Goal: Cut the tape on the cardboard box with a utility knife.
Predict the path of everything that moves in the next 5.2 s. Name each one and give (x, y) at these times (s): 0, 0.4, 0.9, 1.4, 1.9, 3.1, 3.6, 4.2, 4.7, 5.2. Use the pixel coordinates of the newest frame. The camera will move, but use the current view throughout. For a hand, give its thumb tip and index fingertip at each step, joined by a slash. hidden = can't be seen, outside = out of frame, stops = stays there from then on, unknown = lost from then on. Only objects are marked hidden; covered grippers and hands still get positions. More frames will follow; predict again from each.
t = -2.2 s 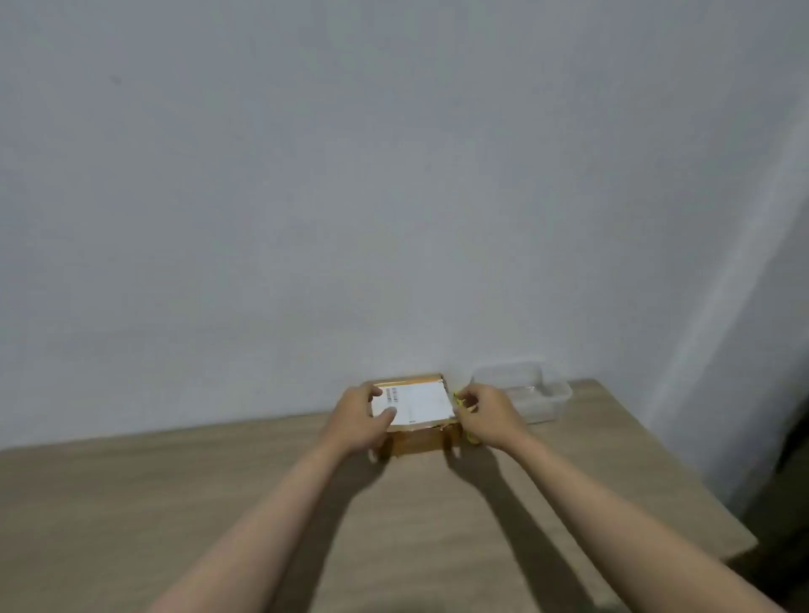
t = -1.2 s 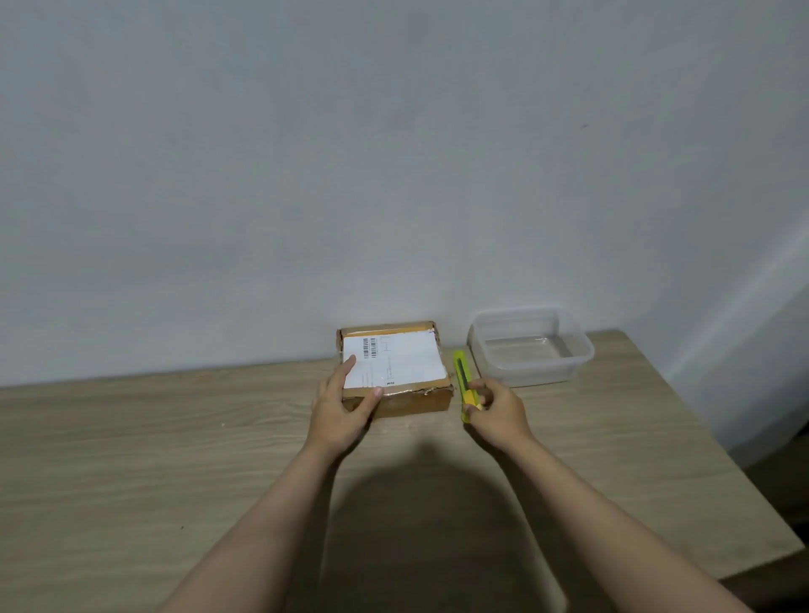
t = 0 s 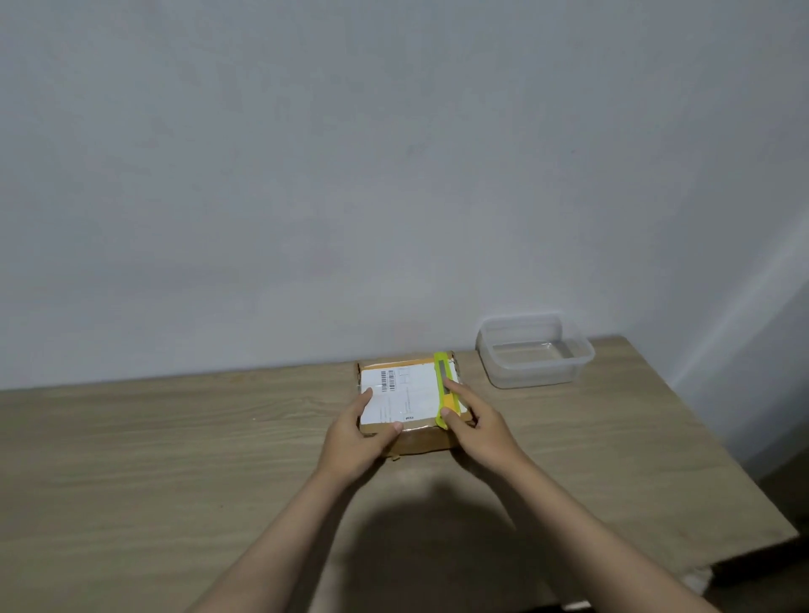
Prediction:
cardboard box with white label: (410, 402) (406, 474) (409, 484) (409, 486) (408, 488) (407, 487) (407, 487) (405, 493) (412, 495) (410, 521)
yellow-green utility knife: (446, 389) (447, 480) (479, 509) (473, 529) (478, 532) (480, 517) (468, 546) (510, 583) (509, 591) (505, 588)
left hand: (399, 429)/(370, 394) (393, 508)/(354, 454) (392, 521)/(356, 460) (394, 526)/(357, 449) (393, 531)/(356, 450) (393, 528)/(356, 449) (395, 522)/(353, 449) (387, 513)/(361, 451) (381, 511)/(372, 455) (385, 567)/(379, 490)
right hand: (442, 411)/(441, 379) (449, 489)/(446, 451) (502, 513)/(480, 470) (495, 517)/(477, 477) (499, 505)/(485, 472) (497, 500)/(484, 468) (499, 521)/(488, 502) (531, 545)/(516, 500) (529, 561)/(511, 515) (522, 560)/(512, 516)

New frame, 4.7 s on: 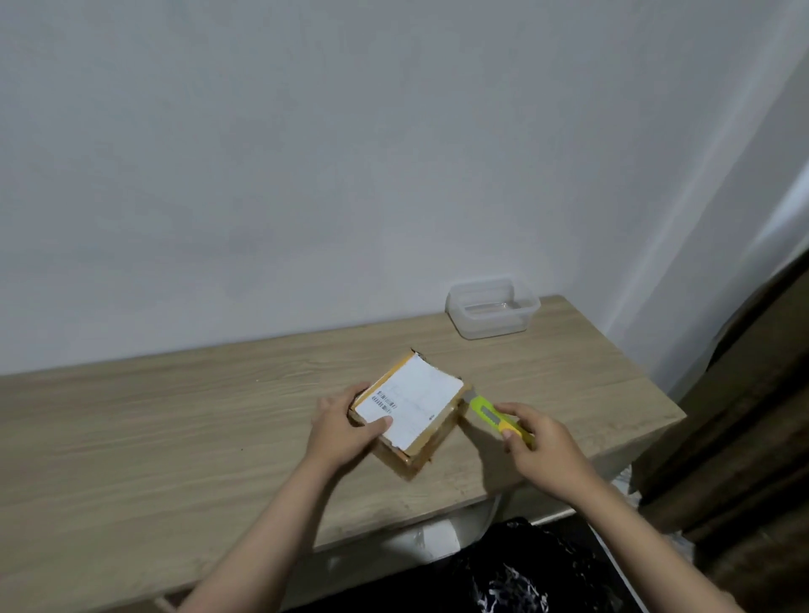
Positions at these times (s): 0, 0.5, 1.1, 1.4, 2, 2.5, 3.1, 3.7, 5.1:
cardboard box with white label: (411, 411) (413, 424) (413, 424) (412, 425) (412, 425) (413, 426) (412, 425) (428, 439) (414, 426)
yellow-green utility knife: (499, 421) (495, 424) (482, 425) (490, 440) (489, 432) (482, 428) (513, 444) (522, 448) (477, 412)
left hand: (389, 423)/(374, 386) (399, 456)/(385, 408) (398, 457)/(388, 418) (399, 456)/(388, 417) (400, 456)/(388, 418) (401, 455)/(388, 418) (404, 458)/(387, 418) (390, 440)/(380, 386) (402, 465)/(370, 412)
right hand: (506, 433)/(490, 406) (501, 437)/(490, 411) (486, 433)/(475, 413) (496, 444)/(480, 425) (495, 437)/(484, 418) (485, 433)/(477, 412) (520, 450)/(504, 431) (528, 455)/(513, 428) (482, 424)/(479, 412)

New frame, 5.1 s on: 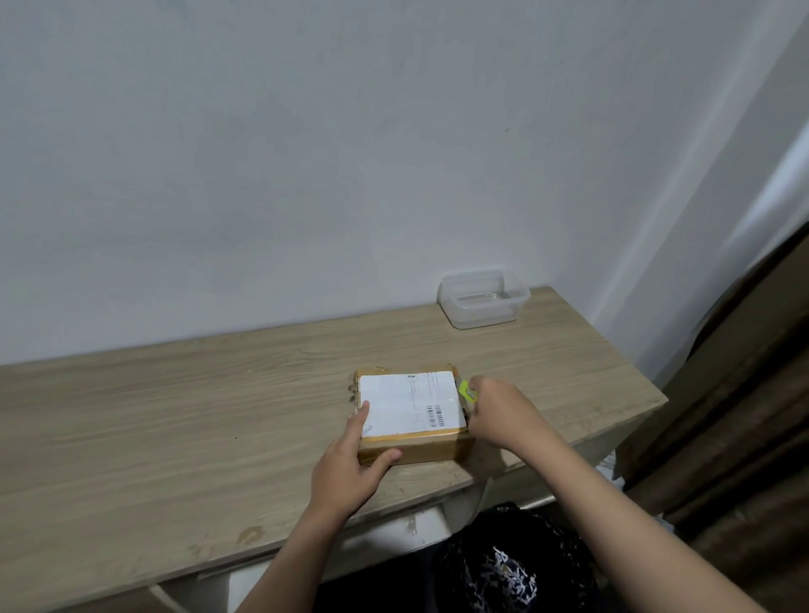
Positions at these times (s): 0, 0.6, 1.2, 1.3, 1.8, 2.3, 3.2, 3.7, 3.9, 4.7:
cardboard box with white label: (410, 412) (412, 413) (413, 415) (413, 415) (407, 406) (412, 400) (386, 388) (361, 367) stops
yellow-green utility knife: (471, 397) (475, 416) (501, 431) (504, 426) (504, 425) (496, 401) (475, 384) (451, 357) (436, 339) (426, 318)
left hand: (398, 450)/(366, 398) (397, 446)/(366, 403) (396, 447)/(366, 402) (395, 448)/(363, 401) (436, 440)/(362, 417) (443, 450)/(381, 396) (421, 423)/(361, 393) (342, 408)/(325, 374) (345, 407)/(320, 375) (343, 405)/(318, 371)
right hand: (477, 407)/(473, 397) (491, 431)/(480, 423) (509, 451)/(493, 422) (508, 442)/(497, 416) (506, 439)/(498, 415) (509, 415)/(495, 385) (489, 397)/(475, 367) (446, 357)/(448, 335) (436, 339)/(439, 325) (426, 333)/(423, 324)

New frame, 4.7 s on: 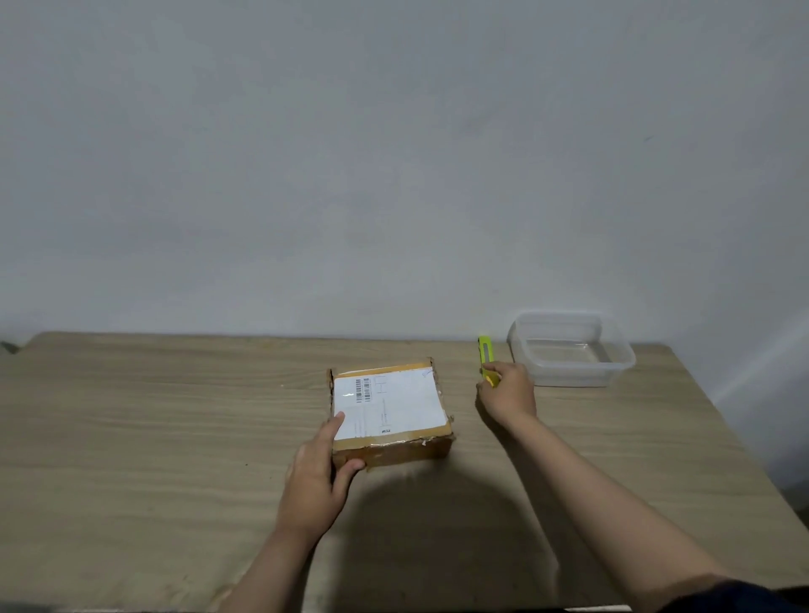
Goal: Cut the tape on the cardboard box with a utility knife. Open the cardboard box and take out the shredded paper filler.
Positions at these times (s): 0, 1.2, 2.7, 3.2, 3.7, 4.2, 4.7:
cardboard box with white label: (389, 413) (398, 512) (396, 500) (393, 506) stops
left hand: (360, 461)/(341, 412) (356, 558)/(328, 489) (335, 456)/(339, 472) (392, 495)/(367, 444) (371, 508)/(375, 438) (377, 514)/(381, 444) (386, 520)/(376, 450)
right hand: (483, 382)/(482, 368) (458, 428)/(468, 394) (403, 513)/(425, 440) (410, 509)/(424, 431) (404, 512)/(422, 435) (403, 518)/(423, 441) (399, 548)/(410, 454)

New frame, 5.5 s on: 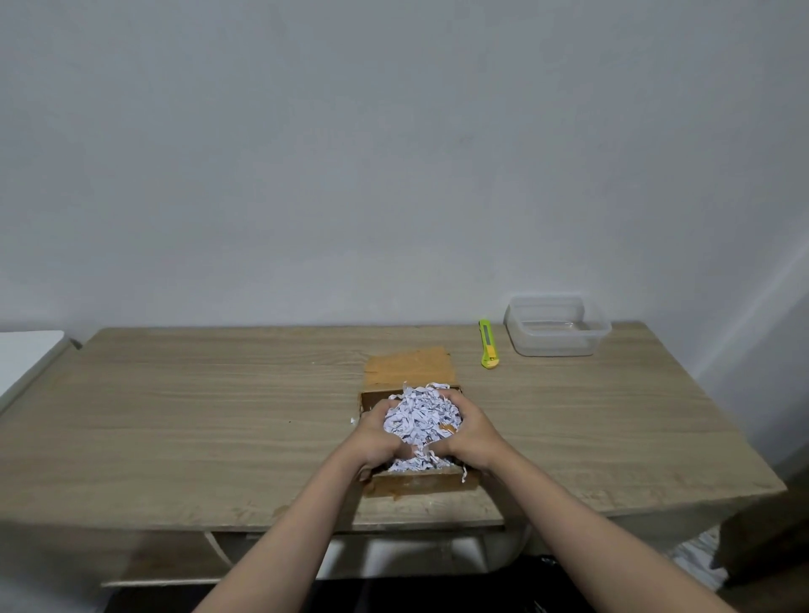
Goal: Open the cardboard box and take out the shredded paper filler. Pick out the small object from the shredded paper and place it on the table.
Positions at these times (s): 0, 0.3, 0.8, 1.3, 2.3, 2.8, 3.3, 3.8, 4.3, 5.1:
white shredded paper filler: (422, 425) (422, 425) (418, 405) (414, 405) (587, 392) (612, 416) (621, 414) (608, 417) stops
left hand: (415, 458)/(402, 413) (406, 456)/(402, 415) (402, 430)/(397, 384) (402, 421)/(400, 382) (579, 403)/(565, 366) (621, 427)/(581, 390) (623, 426)/(603, 379) (574, 445)/(572, 402) (608, 449)/(595, 408) (601, 458)/(579, 415)
right hand: (429, 452)/(431, 400) (427, 451)/(431, 400) (422, 427)/(428, 373) (414, 422)/(428, 371) (598, 408)/(590, 359) (624, 432)/(606, 384) (636, 409)/(629, 387) (658, 427)/(644, 409) (634, 431)/(617, 414) (622, 425)/(609, 414)

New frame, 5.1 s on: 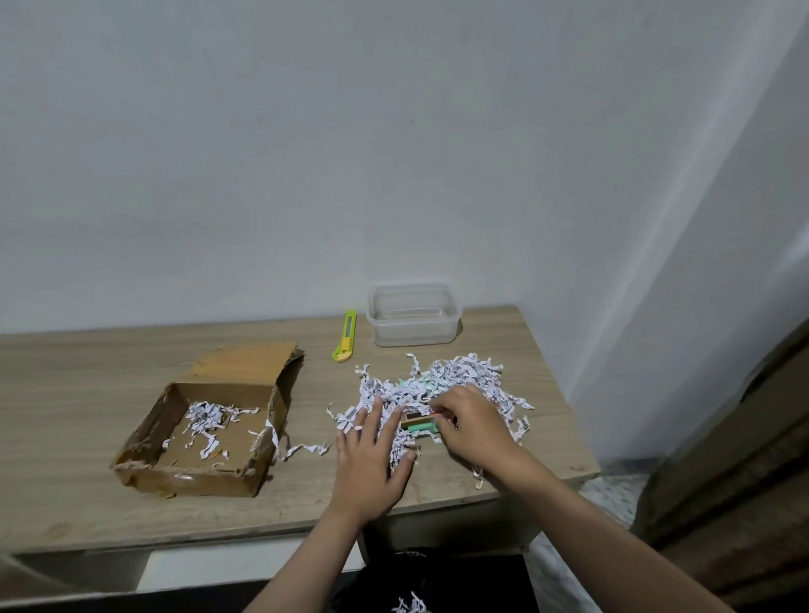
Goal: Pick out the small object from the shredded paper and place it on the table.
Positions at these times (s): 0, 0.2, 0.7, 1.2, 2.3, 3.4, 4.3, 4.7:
bunch of pencils and green highlighter: (423, 423) (424, 419) (428, 420) (423, 381) (495, 328) stops
bunch of mint green highlighters: (427, 383) (427, 383) (427, 383) (427, 383) (427, 383) (427, 383) (417, 373) (418, 356)
left hand: (413, 450)/(399, 406) (408, 445)/(398, 406) (406, 443)/(392, 404) (405, 444)/(389, 404) (412, 440)/(387, 394) (411, 443)/(387, 399) stops
right hand: (436, 414)/(430, 403) (426, 419)/(420, 399) (438, 425)/(437, 411) (425, 391)/(427, 373) (498, 335)/(500, 329) (427, 398)/(426, 405) (431, 386)/(436, 375) (418, 376)/(421, 341)

